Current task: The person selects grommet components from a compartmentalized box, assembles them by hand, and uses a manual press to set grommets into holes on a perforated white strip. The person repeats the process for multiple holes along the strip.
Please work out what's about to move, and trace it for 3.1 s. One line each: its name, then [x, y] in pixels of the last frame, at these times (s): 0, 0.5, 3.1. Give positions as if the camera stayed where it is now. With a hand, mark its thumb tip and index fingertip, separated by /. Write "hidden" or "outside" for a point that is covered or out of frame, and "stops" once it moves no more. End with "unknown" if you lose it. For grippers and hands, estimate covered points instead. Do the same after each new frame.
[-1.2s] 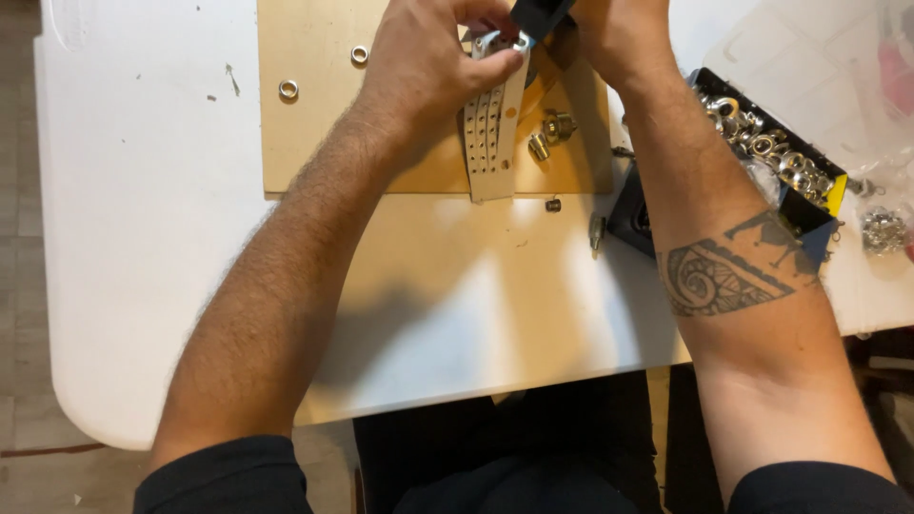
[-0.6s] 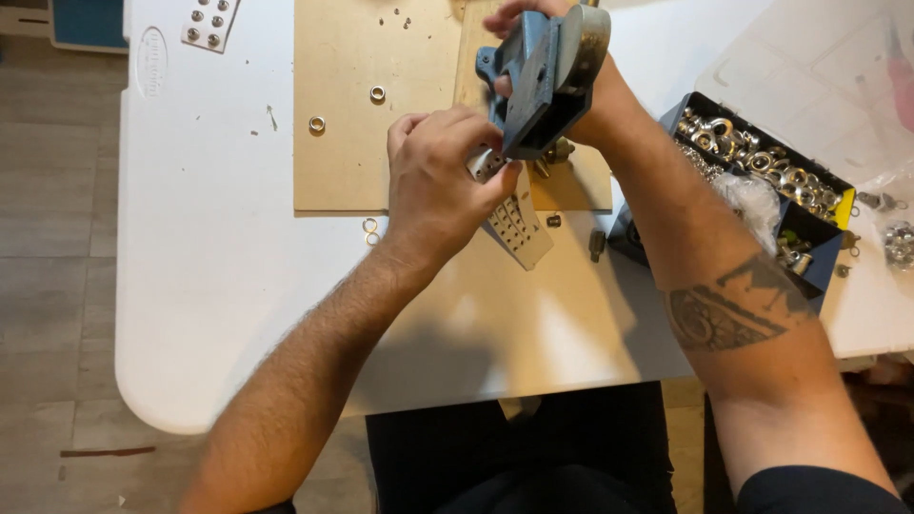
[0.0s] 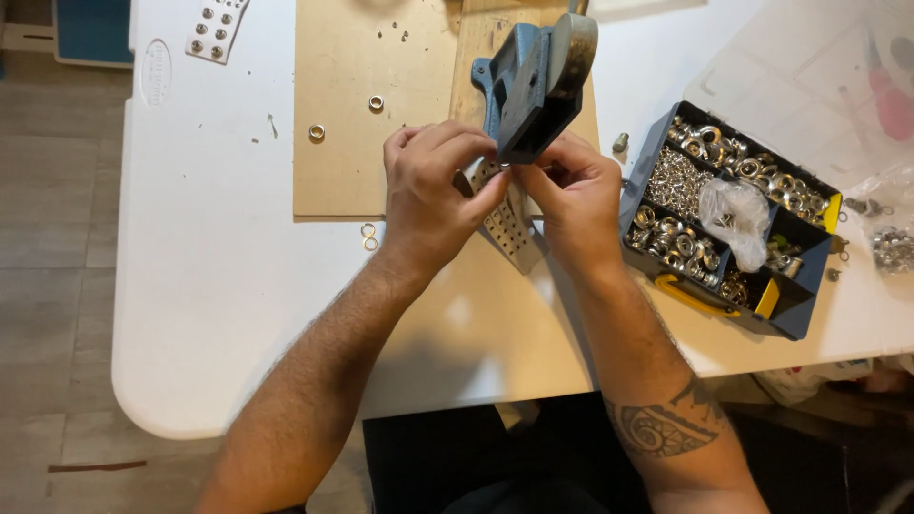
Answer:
perforated white strip: [501, 221] [500, 219] [528, 209]
metal press lever: [577, 7] [577, 7] [738, 61]
right hand: [510, 156]/[514, 154] [499, 157]/[507, 162] outside

